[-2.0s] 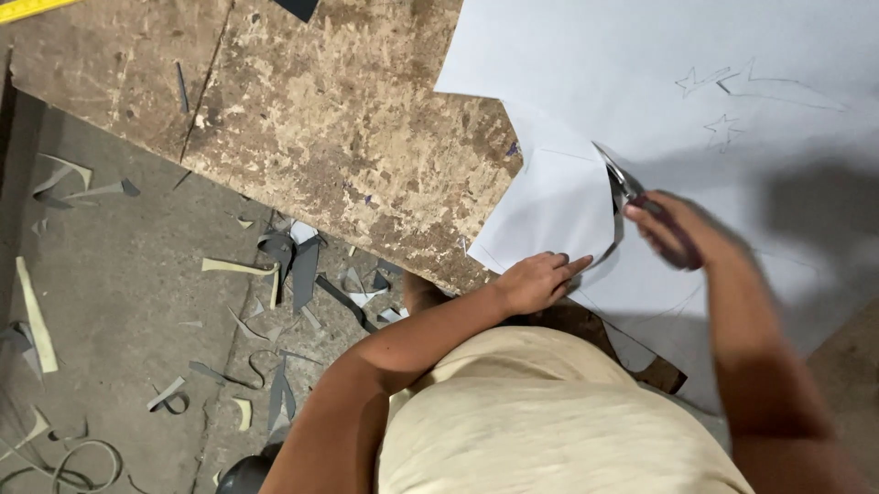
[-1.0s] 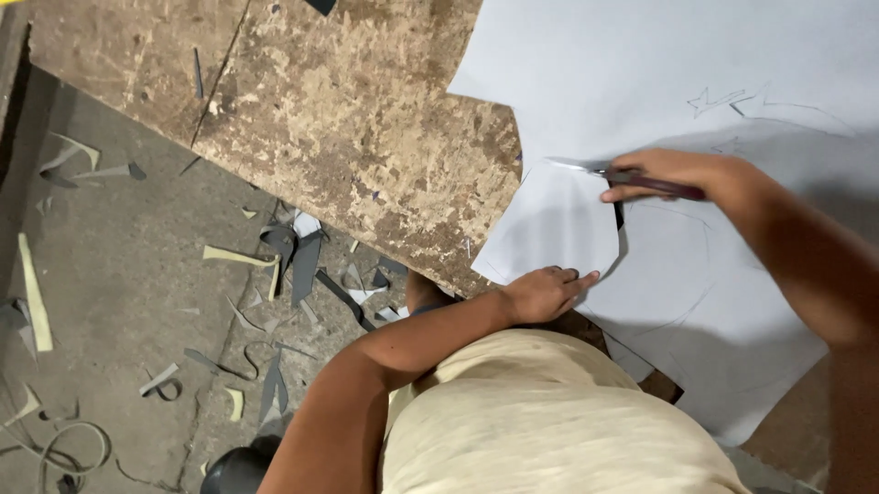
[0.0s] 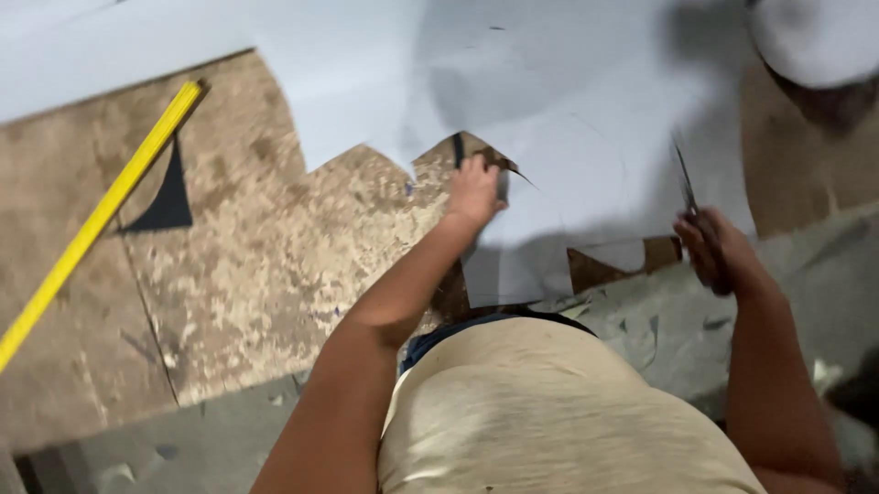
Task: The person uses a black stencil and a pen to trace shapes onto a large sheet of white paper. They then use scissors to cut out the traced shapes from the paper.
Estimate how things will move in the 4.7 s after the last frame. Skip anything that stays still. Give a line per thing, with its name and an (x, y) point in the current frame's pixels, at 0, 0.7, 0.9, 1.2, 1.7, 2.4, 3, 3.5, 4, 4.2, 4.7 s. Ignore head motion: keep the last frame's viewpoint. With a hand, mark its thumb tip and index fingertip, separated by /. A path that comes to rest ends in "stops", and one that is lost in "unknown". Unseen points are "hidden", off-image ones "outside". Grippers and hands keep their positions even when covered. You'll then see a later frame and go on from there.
scissors with maroon handles: (694, 217) (626, 277) (623, 260) (663, 229) (720, 168) (691, 226) (710, 222) (744, 231) (769, 215) (768, 206) (788, 198)
white cut-out piece with black back: (516, 247) (556, 197) (558, 181) (560, 176) (573, 110) (562, 110) (633, 95) (678, 92) (700, 125) (701, 138) (703, 127)
left hand: (504, 207)/(496, 172) (548, 186)/(518, 178) (557, 191)/(544, 191) (555, 202)/(532, 171) (574, 153)/(533, 136) (560, 166)/(509, 137) (590, 173)/(559, 140) (620, 177)/(601, 147) (634, 191)/(621, 157) (633, 201)/(622, 165) (621, 196)/(598, 149)
right hand: (668, 225)/(673, 216) (622, 274)/(620, 278) (612, 261)/(615, 273) (657, 234)/(651, 232) (712, 192)/(700, 191) (686, 256)/(654, 226) (690, 265)/(672, 218) (727, 263)/(705, 236) (755, 239)/(724, 223) (743, 239)/(727, 210) (774, 217)/(749, 209)

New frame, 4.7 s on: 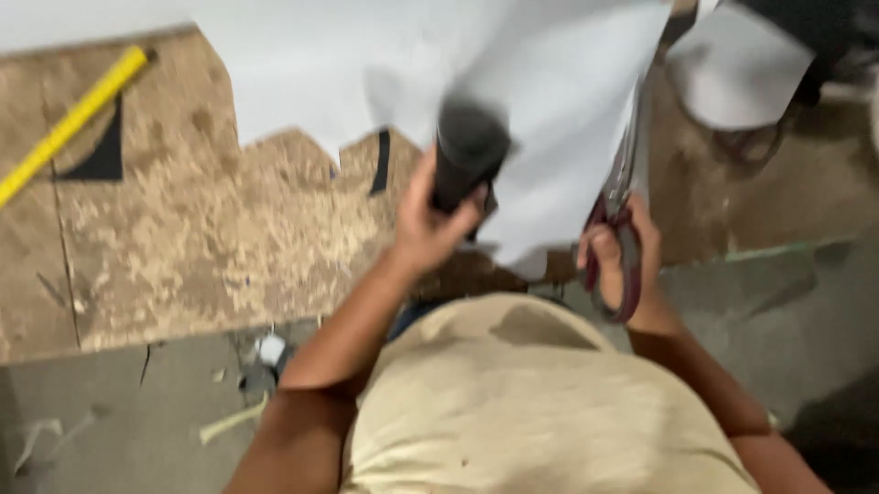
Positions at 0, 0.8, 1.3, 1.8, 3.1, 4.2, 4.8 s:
scissors with maroon handles: (615, 213) (616, 233) (615, 235) (631, 249) (627, 216) (662, 220) (811, 96)
white cut-out piece with black back: (543, 137) (543, 151) (536, 155) (516, 160) (578, 112) (620, 164) (750, 92)
left hand: (477, 194)/(447, 144) (457, 187)/(459, 122) (451, 182)/(468, 117) (434, 214)/(473, 109) (540, 186)/(521, 98) (542, 231)/(587, 89) (635, 191)/(630, 78)
right hand: (597, 227)/(591, 222) (594, 279)/(584, 221) (595, 278)/(590, 242) (593, 261)/(589, 242) (603, 245)/(602, 239) (638, 251)/(631, 226) (733, 128)/(752, 102)

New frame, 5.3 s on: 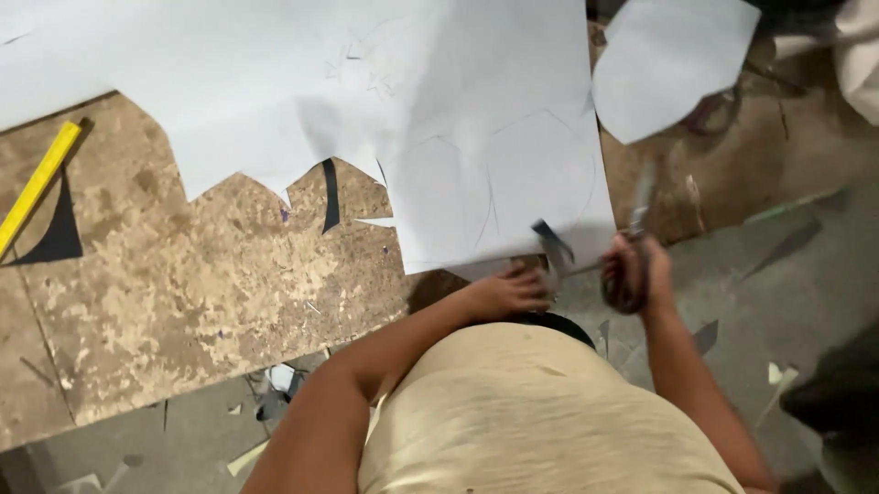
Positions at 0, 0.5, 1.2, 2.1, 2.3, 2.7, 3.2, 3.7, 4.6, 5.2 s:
scissors with maroon handles: (633, 240) (527, 316) (513, 293) (498, 263) (496, 252) (491, 231) (485, 201) (497, 207) (504, 220) (499, 206)
left hand: (534, 315)/(551, 292) (484, 270)/(489, 254) (493, 258)/(493, 255) (481, 269)/(482, 267) (481, 270)/(479, 270) (482, 275)/(480, 276) (480, 280)/(475, 284) (462, 243)/(463, 238) (493, 246)/(489, 216) (490, 249)/(485, 219)
right hand: (621, 234)/(626, 241) (518, 323)/(515, 334) (500, 294)/(500, 312) (483, 260)/(490, 270) (476, 251)/(488, 256) (469, 231)/(497, 232) (454, 199)/(488, 203) (490, 202)/(496, 218) (486, 227)/(504, 231) (484, 215)/(505, 228)

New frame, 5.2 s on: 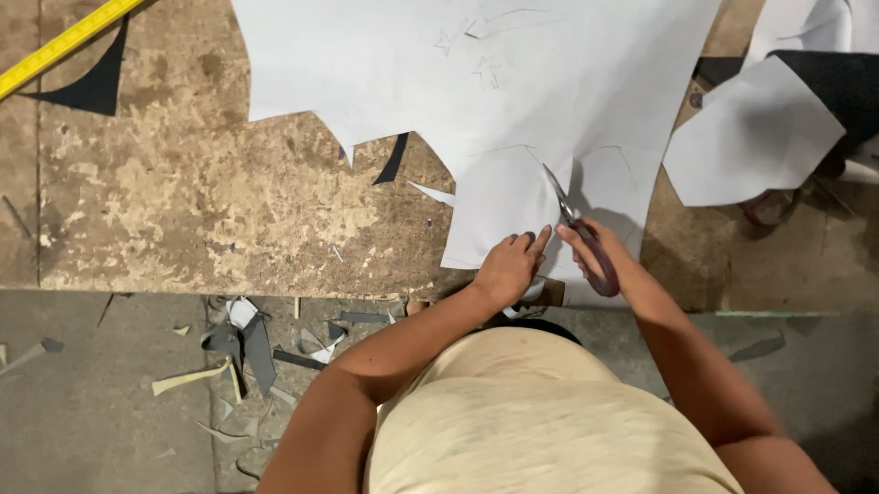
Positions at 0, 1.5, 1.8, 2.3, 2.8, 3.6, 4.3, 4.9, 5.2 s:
scissors with maroon handles: (574, 222) (560, 161) (557, 150) (546, 152) (496, 163) (658, 264) (619, 273) (610, 271) (620, 279)
white cut-out piece with black back: (501, 206) (501, 206) (501, 206) (501, 206) (503, 229) (511, 257) stops
left hand: (544, 259)/(548, 230) (542, 273)/(548, 241) (546, 271)/(553, 239) (548, 271)/(555, 240) (547, 277)/(555, 250) (516, 225)/(513, 200) (521, 234)/(527, 197) (519, 230)/(523, 195) (521, 226)/(529, 196)
right hand: (559, 226)/(568, 245) (562, 174)/(571, 183) (556, 175)/(561, 171) (545, 179)/(561, 170) (504, 193)/(523, 177) (642, 272)/(647, 263) (600, 278)/(612, 272) (591, 279)/(605, 273) (599, 283)/(612, 276)

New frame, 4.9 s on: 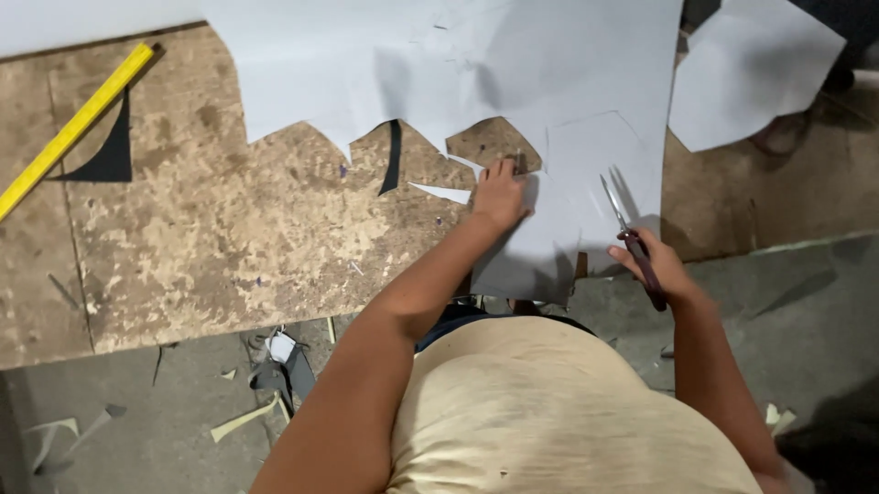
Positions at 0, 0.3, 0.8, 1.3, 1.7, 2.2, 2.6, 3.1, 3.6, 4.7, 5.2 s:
scissors with maroon handles: (628, 236) (640, 242) (648, 247) (623, 260) (595, 265) (616, 244) (627, 238) (631, 242) (652, 230) (673, 241) (644, 244)
white cut-out piece with black back: (529, 240) (532, 238) (542, 238) (549, 196) (545, 189) (557, 87) (598, 98) (601, 119) (628, 156) (594, 193) (550, 126)
left hand: (529, 215)/(525, 180) (530, 211)/(532, 179) (533, 206)/(528, 184) (562, 205)/(555, 187) (542, 199)/(526, 171) (530, 137)/(507, 87) (551, 155)/(534, 104) (558, 159)/(544, 107) (566, 184)/(568, 133) (526, 212)/(550, 149) (454, 166)/(544, 105)
right hand: (610, 247)/(624, 239) (618, 250)/(632, 241) (627, 257)/(641, 243) (609, 271)/(618, 256) (578, 275)/(589, 270) (600, 263)/(596, 239) (605, 257)/(606, 230) (612, 257)/(607, 237) (627, 241)/(624, 226) (645, 282)/(646, 236) (624, 272)/(619, 244)

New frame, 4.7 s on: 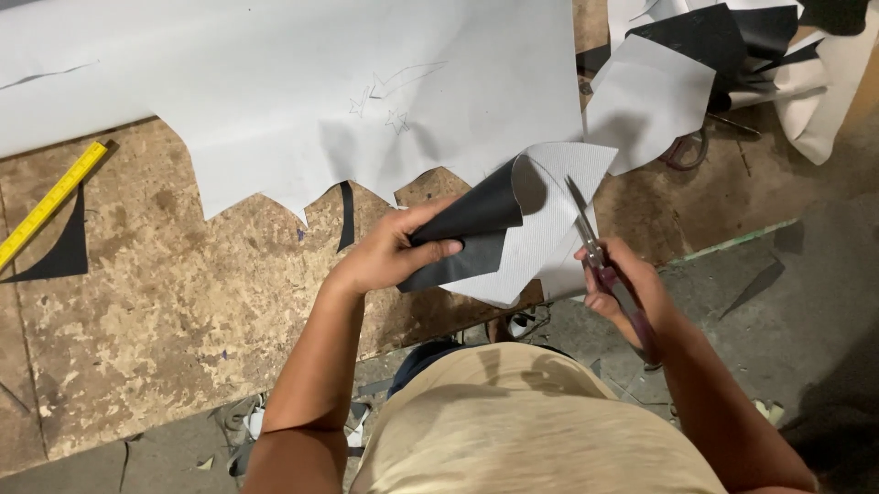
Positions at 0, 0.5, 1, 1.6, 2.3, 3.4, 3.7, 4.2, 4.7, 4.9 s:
scissors with maroon handles: (596, 258) (572, 264) (577, 259) (566, 257) (555, 261) (506, 279) (503, 281) (542, 252) (733, 108) (683, 186)
white cut-out piece with black back: (511, 226) (469, 174) (463, 142) (461, 150) (474, 161) (462, 207) (448, 220) (468, 234) (649, 100) (649, 100)
left hand: (461, 251)/(470, 194) (389, 219)/(462, 157) (514, 208)/(490, 177) (504, 213)/(490, 201) (490, 238)/(469, 237) (398, 299)/(389, 220) (379, 313)/(382, 238) (425, 313)/(432, 234) (610, 211)/(579, 172) (624, 237)/(591, 194)
right hand: (578, 299)/(575, 257) (557, 292)/(552, 268) (563, 289)/(554, 265) (545, 293)/(542, 258) (535, 287)/(530, 267) (483, 308)/(489, 278) (481, 311)/(487, 280) (524, 270)/(519, 266) (703, 123)/(715, 124) (681, 170)/(681, 173)

